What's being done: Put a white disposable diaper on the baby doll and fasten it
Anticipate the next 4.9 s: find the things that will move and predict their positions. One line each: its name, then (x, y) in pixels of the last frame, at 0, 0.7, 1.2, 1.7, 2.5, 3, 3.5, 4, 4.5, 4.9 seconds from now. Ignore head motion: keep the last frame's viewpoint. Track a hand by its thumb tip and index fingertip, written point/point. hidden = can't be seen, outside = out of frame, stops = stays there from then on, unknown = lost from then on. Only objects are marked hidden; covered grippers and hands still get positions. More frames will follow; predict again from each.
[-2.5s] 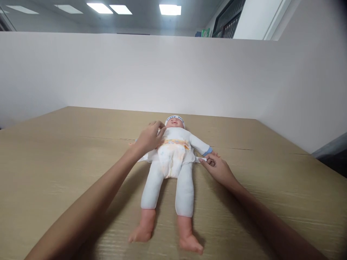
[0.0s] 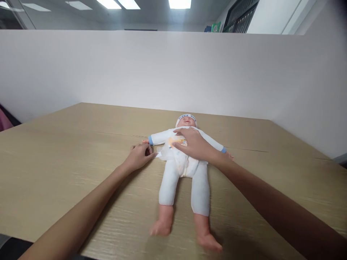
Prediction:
left hand: (157, 153)/(149, 155) (159, 143)/(153, 153) (174, 134)/(168, 144) (174, 133)/(173, 137) (178, 154)/(178, 154) (184, 175)/(172, 176) (182, 174)/(177, 176) (181, 171)/(171, 165) (183, 173)/(179, 171) (182, 168)/(181, 168)
right hand: (174, 144)/(173, 134) (172, 150)/(166, 156) (179, 135)/(179, 139) (180, 139)/(188, 144) (193, 163)/(191, 160) (191, 180)/(193, 182) (189, 184)/(188, 178) (193, 176)/(201, 169) (193, 174)/(195, 173) (193, 174)/(194, 174)

